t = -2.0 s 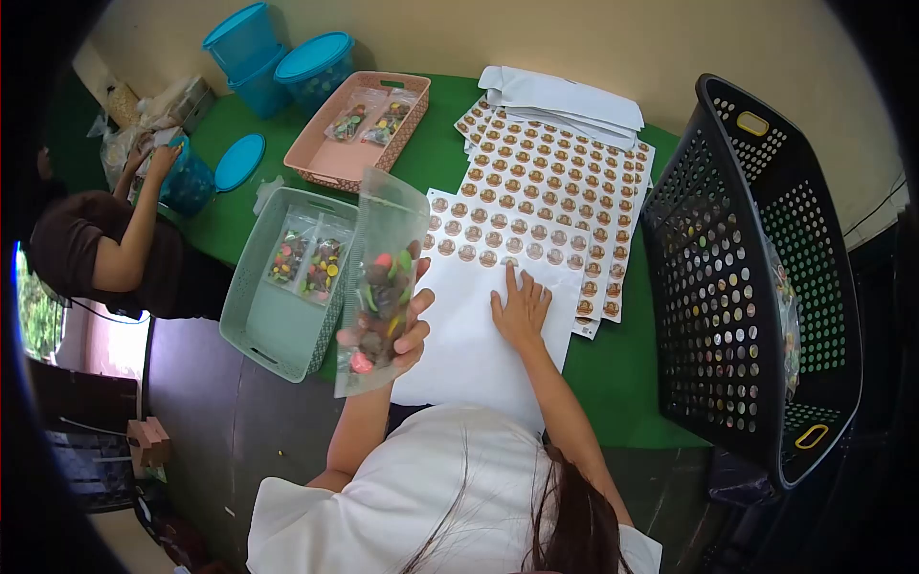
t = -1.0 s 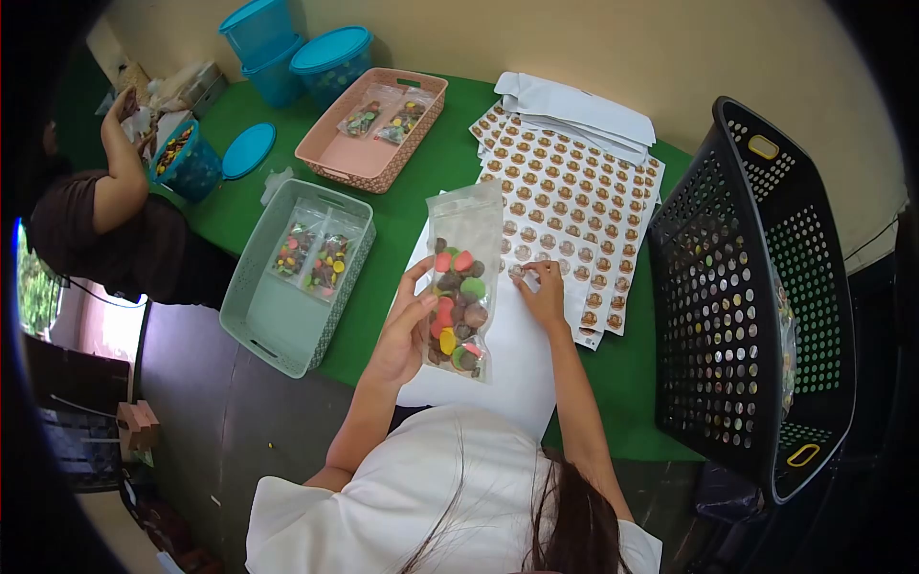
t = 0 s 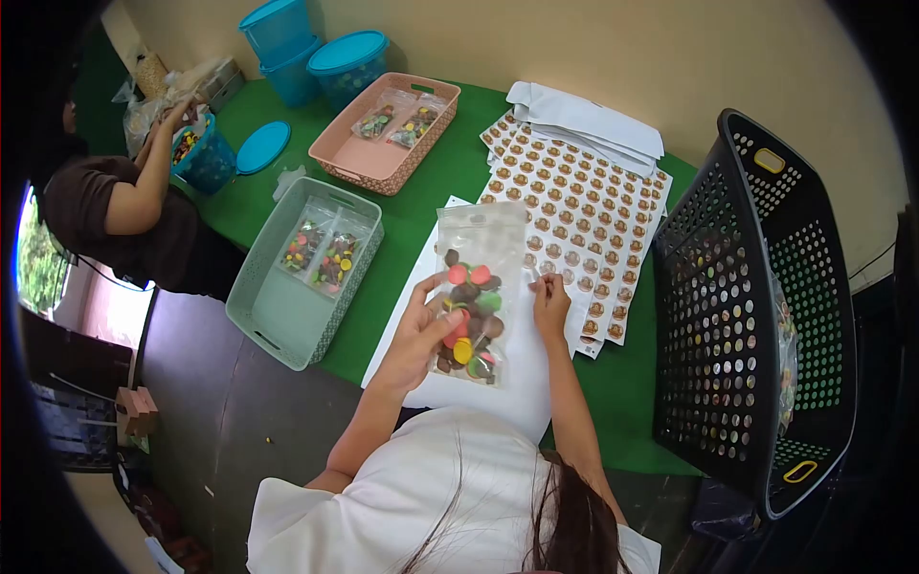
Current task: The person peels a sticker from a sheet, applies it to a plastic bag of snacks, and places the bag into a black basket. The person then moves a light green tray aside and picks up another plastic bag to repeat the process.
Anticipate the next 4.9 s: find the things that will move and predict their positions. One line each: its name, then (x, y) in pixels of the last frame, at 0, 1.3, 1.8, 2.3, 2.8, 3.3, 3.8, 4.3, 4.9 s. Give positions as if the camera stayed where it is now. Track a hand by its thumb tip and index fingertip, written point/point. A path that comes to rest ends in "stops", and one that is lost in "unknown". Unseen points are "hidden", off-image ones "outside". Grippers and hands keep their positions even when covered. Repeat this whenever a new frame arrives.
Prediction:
clear zip bag of colorful snacks: (477, 296) (510, 313) (509, 315) (506, 312) (488, 299) (487, 301) (494, 307) (531, 335) (532, 340)
round brown logo sticker: (530, 277) (512, 339) (512, 341) (511, 339) (496, 319) (495, 324) (495, 328) (521, 356) (524, 362)
left hand: (458, 315)/(454, 279) (483, 329)/(496, 312) (483, 332)/(494, 310) (494, 333)/(494, 315) (468, 319)/(476, 301) (459, 320)/(476, 305) (461, 318)/(482, 306) (513, 356)/(513, 336) (520, 366)/(508, 341)
right hand: (541, 281)/(540, 281) (527, 347)/(544, 336) (528, 347)/(551, 355) (525, 345)/(544, 349) (488, 361)/(498, 321) (488, 347)/(505, 304) (585, 323)/(615, 287) (518, 346)/(520, 336) (534, 340)/(523, 334)

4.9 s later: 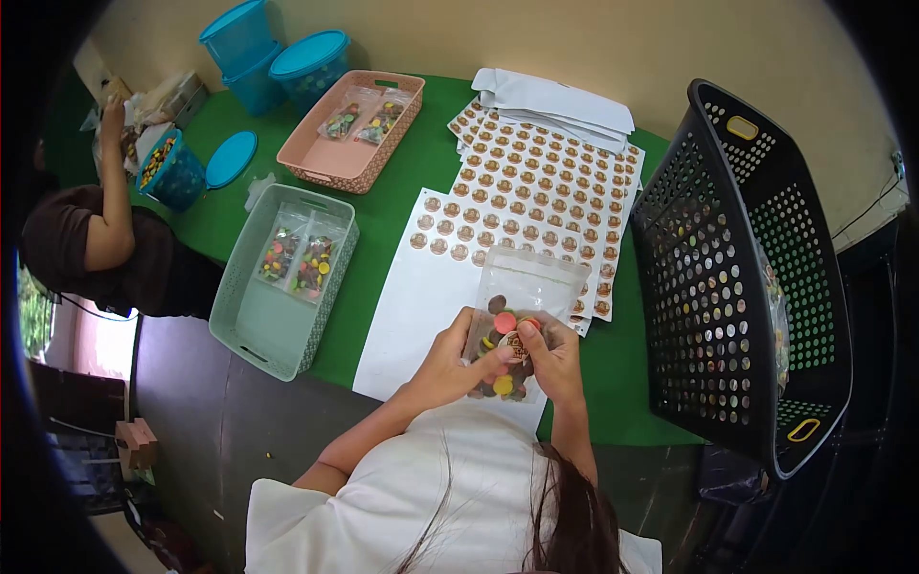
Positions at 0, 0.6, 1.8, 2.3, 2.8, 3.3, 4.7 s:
left hand: (510, 352)/(495, 327) (497, 325)/(493, 311) (489, 328)/(491, 328) (483, 328)/(484, 332) (491, 335)/(483, 339) (498, 336)/(487, 344) (489, 333)/(477, 343)
right hand: (522, 324)/(510, 319) (505, 343)/(502, 325) (498, 351)/(504, 336) (500, 341)/(504, 335) (510, 334)/(510, 338) (497, 366)/(510, 346) (497, 355)/(501, 342)

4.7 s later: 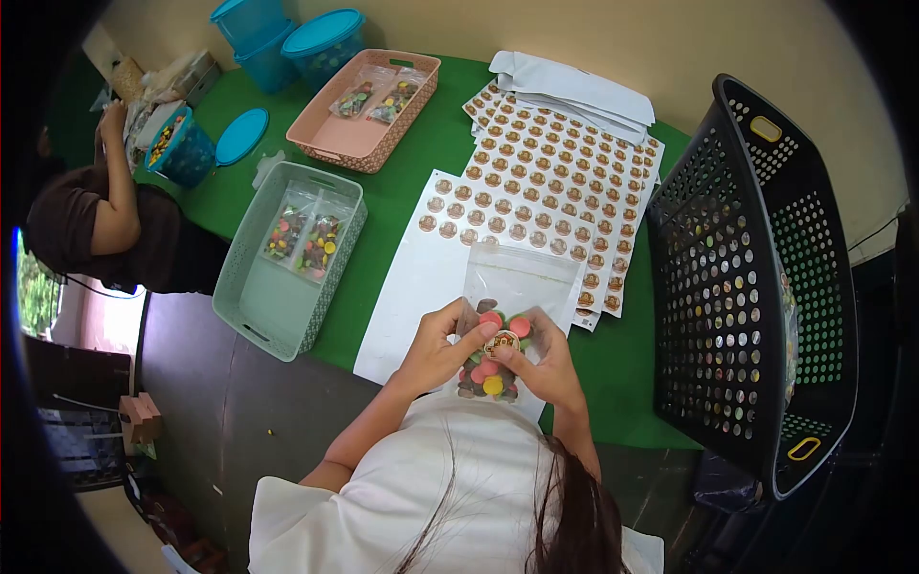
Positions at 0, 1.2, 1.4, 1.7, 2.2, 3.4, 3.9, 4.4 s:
clear zip bag of colorful snacks: (510, 323) (516, 327) (516, 331) (509, 331) (484, 346) (488, 299) (499, 341) (492, 336)
round brown logo sticker: (501, 346) (511, 347) (511, 354) (507, 356) (479, 366) hidden hidden hidden
left hand: (492, 325)/(479, 334) (499, 333)/(488, 333) (504, 334)/(496, 330) (490, 326)/(482, 293) (479, 320)/(483, 315) (514, 371)/(488, 282) (503, 337)/(503, 336) (491, 333)/(470, 344)
right hand: (499, 349)/(505, 335) (503, 347)/(512, 337) (509, 346)/(516, 338) (498, 355)/(508, 343) (502, 344)/(500, 320) (498, 359)/(493, 312) (513, 342)/(515, 326) (510, 336)/(531, 347)

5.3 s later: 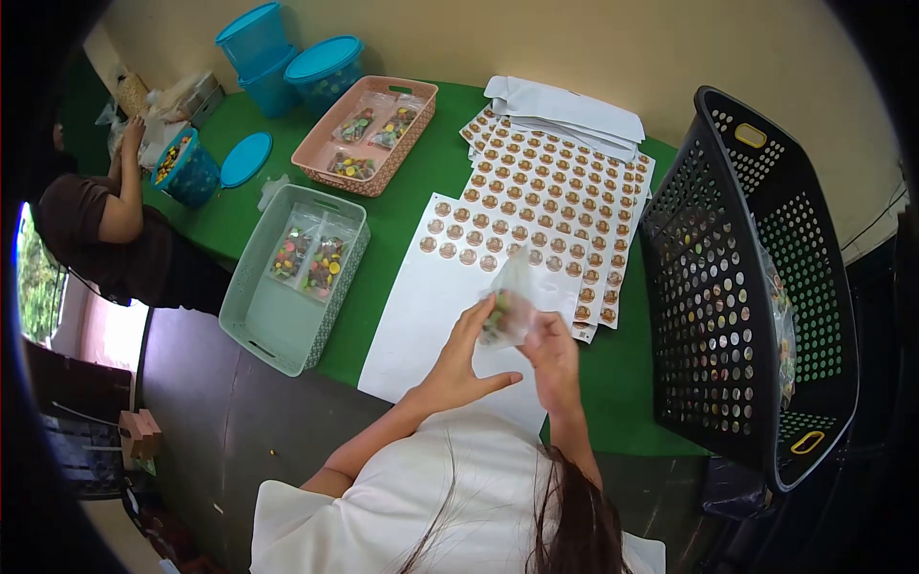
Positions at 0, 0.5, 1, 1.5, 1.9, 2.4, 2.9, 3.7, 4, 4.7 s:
clear zip bag of colorful snacks: (508, 301) (487, 334) (491, 328) (492, 331) (490, 325) (508, 331) (487, 356) (511, 354) (502, 331) (809, 511)
round brown logo sticker: hidden (489, 352) (495, 348) (494, 345) (491, 334) (507, 344) (490, 369) (510, 363) (504, 342) hidden
left hand: (515, 375)/(493, 297) (485, 344)/(481, 319) (492, 346)/(482, 306) (488, 338)/(480, 307) (485, 333)/(476, 302) (506, 363)/(496, 302) (481, 312)/(484, 312) (506, 320)/(509, 317) (510, 339)/(504, 324) (487, 306)/(488, 296)
right hand: (535, 329)/(529, 307) (494, 343)/(507, 315) (510, 338)/(499, 325) (494, 357)/(497, 325) (491, 341)/(494, 318) (514, 332)/(507, 319) (486, 364)/(485, 346) (553, 310)/(529, 307) (514, 346)/(516, 321) (806, 503)/(830, 508)

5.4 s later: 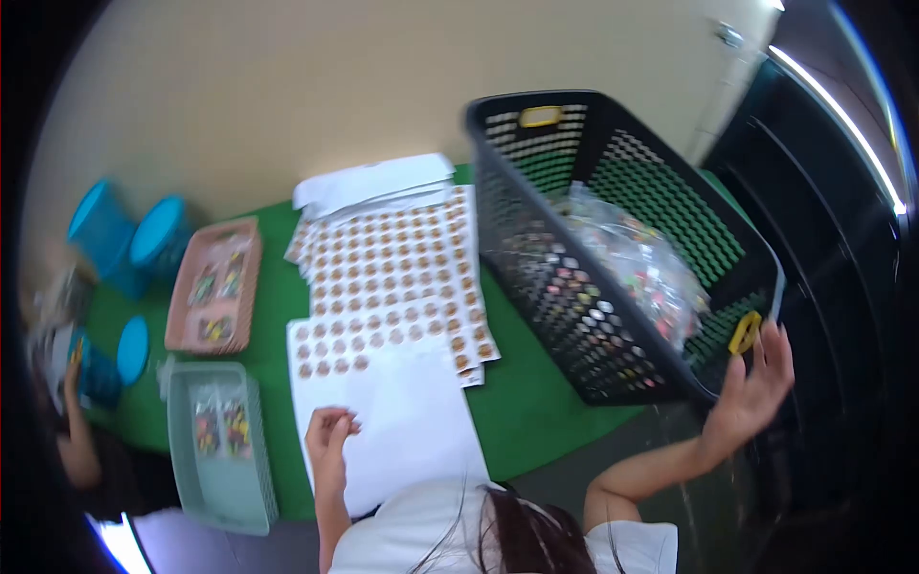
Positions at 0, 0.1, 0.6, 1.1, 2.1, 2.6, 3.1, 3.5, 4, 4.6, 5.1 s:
clear zip bag of colorful snacks: (237, 423) (237, 423) (237, 423) (233, 417) (231, 408) (267, 410) (352, 403) (351, 410) (364, 408) (351, 403) (349, 399)
round brown logo sticker: (360, 362) (360, 362) (360, 362) (360, 362) (360, 362) (360, 362) (437, 390) (410, 424) (409, 425) (401, 422) (397, 422)
left hand: (345, 419)/(344, 414) (342, 421)/(341, 414) (226, 442)/(219, 438) (251, 435)/(223, 419) (223, 455)/(235, 409) (280, 457)/(276, 400) (358, 453)/(348, 393) (361, 461)/(343, 402) (371, 457)/(351, 401) (365, 451)/(346, 403) (368, 453)/(340, 404)
right hand: (741, 356)/(781, 334) (689, 388)/(723, 359) (454, 411)/(447, 390) (425, 445)/(421, 425) (373, 393)/(366, 369) (360, 347)/(349, 321) (419, 405)/(434, 385) (384, 452)/(373, 448) (383, 457)/(374, 452) (378, 445)/(371, 439) (384, 446)/(369, 437)

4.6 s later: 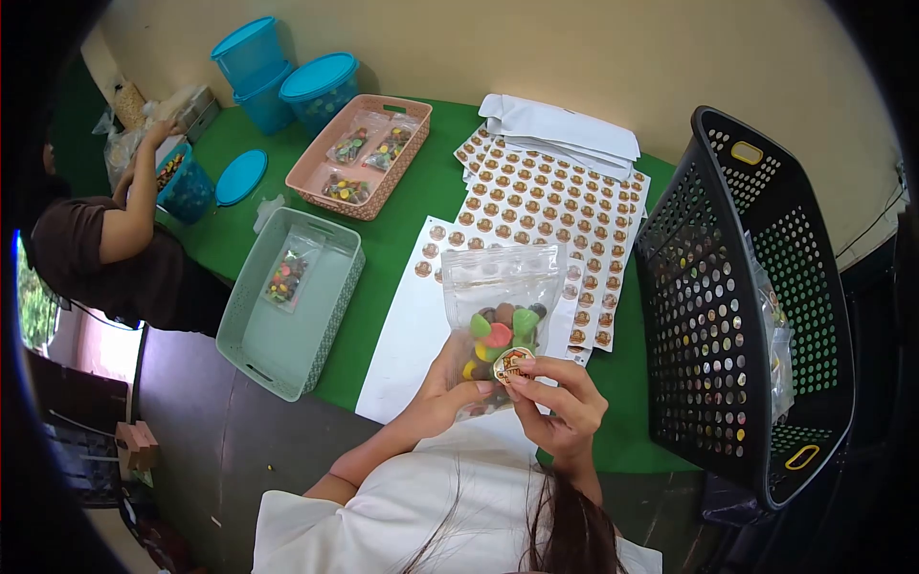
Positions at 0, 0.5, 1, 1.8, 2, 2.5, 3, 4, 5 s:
clear zip bag of colorful snacks: (498, 330) (500, 325) (496, 346) (506, 353) (529, 368) (490, 343) (472, 327) (477, 331) (482, 328)
round brown logo sticker: (514, 367) (509, 366) (502, 368) (507, 367) (523, 389) (493, 359) (479, 346) (480, 358) (488, 344)
left hand: (486, 385)/(487, 326) (486, 387)/(486, 325) (476, 399)/(482, 329) (486, 404)/(492, 343) (501, 408)/(508, 350) (468, 387)/(477, 334) (449, 376)/(457, 313) (454, 376)/(467, 314) (459, 368)/(473, 312)
right hand: (511, 387)/(516, 379) (512, 389)/(514, 377) (485, 427)/(485, 384) (498, 418)/(498, 379) (506, 410)/(503, 372) (501, 393)/(497, 356) (478, 397)/(473, 363) (475, 372)/(474, 335) (469, 395)/(464, 360)

